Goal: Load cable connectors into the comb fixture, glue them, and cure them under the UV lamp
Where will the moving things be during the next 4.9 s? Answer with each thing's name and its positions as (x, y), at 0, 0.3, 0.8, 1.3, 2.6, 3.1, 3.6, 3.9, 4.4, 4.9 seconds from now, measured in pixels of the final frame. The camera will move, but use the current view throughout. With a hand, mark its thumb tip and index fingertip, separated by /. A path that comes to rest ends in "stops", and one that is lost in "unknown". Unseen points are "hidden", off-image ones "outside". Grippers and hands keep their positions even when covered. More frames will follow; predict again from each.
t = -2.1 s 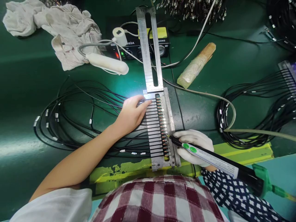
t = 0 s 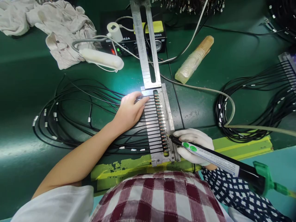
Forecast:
black glue syringe with green cap: (220, 161) (220, 161) (217, 159) (221, 167) (222, 166) (223, 166) (220, 165) (232, 180) (220, 171) (222, 173)
right hand: (176, 146)/(181, 141) (175, 146)/(180, 140) (175, 146)/(179, 139) (176, 151)/(181, 144) (177, 150)/(182, 145) (177, 150)/(182, 145) (176, 149)/(181, 143) (181, 155)/(185, 149) (177, 154)/(182, 148) (179, 155)/(183, 150)

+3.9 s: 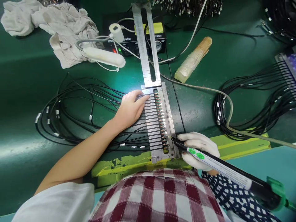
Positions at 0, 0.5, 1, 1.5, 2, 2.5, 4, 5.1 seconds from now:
black glue syringe with green cap: (229, 173) (218, 166) (220, 167) (220, 167) (219, 165) (231, 178) (222, 174) (223, 180)
right hand: (180, 150)/(184, 144) (177, 150)/(181, 144) (178, 151)/(182, 145) (178, 151)/(182, 146) (177, 150)/(181, 145) (181, 155)/(185, 149) (179, 156)/(184, 151) (179, 161)/(183, 154)

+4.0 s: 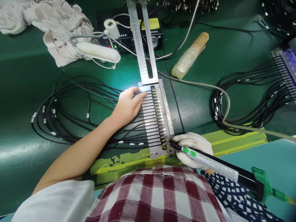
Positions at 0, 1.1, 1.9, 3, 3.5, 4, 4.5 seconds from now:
black glue syringe with green cap: (218, 166) (219, 173) (220, 173) (224, 176) (220, 177) (220, 178) (222, 179)
right hand: (177, 151)/(181, 146) (177, 156)/(181, 149) (178, 155)/(182, 150) (179, 156)/(183, 150) (178, 158)/(182, 153) (178, 159)/(182, 153) (179, 160)/(183, 155)

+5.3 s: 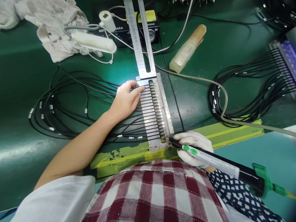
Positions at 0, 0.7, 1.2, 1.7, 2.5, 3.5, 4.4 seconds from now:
black glue syringe with green cap: (219, 163) (220, 165) (219, 164) (251, 118) (255, 76) (226, 60) hidden
tape-wrapped cardboard sleeve: (188, 49) (188, 49) (188, 49) (188, 49) (164, 98) (183, 103) hidden
metal comb fixture with hinged lid: (154, 111) (154, 111) (154, 111) (154, 111) (154, 111) (154, 111) (160, 95)
left hand: (139, 95)/(144, 87) (140, 94)/(144, 88) (140, 94)/(144, 87) (155, 90)/(158, 83) (145, 119)/(152, 98) (175, 136)/(172, 100) (142, 106)/(139, 90)
right hand: (177, 149)/(181, 143) (177, 149)/(181, 143) (178, 151)/(182, 146) (243, 116)/(237, 109) outside/(253, 64) (207, 93)/(191, 84) outside

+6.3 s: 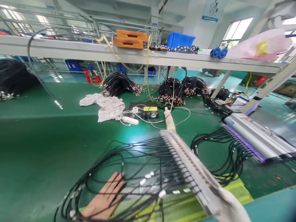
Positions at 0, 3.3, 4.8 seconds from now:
metal comb fixture with hinged lid: (192, 170) (242, 142) (148, 162)
looped bundle of black cables: (120, 182) (175, 126) (175, 126)
metal comb fixture with hinged lid: (241, 143) (242, 142) (148, 162)
looped bundle of black cables: (217, 155) (214, 162) (80, 182)
left hand: (108, 190)/(117, 172) (194, 181)/(198, 167) unknown
right hand: (224, 188)/(215, 184) (247, 140)/(257, 142) (148, 169)/(153, 165)

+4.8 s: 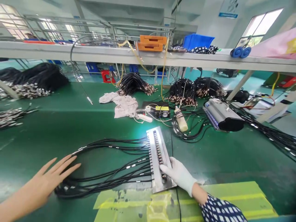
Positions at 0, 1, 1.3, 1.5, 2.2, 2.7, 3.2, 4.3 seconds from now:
metal comb fixture with hinged lid: (160, 158) (165, 155) (165, 159) (165, 161) (165, 166) stops
metal comb fixture with hinged lid: (160, 158) (165, 155) (165, 159) (165, 161) (165, 166) stops
looped bundle of black cables: (102, 168) (106, 164) (106, 164) (110, 168) (115, 166) (103, 176) (103, 177) (104, 161)
right hand: (161, 165)/(164, 163) (164, 94)/(167, 95) (162, 101)/(165, 101) (163, 107)/(163, 106) (169, 143)/(169, 136) (169, 144)/(168, 137) stops

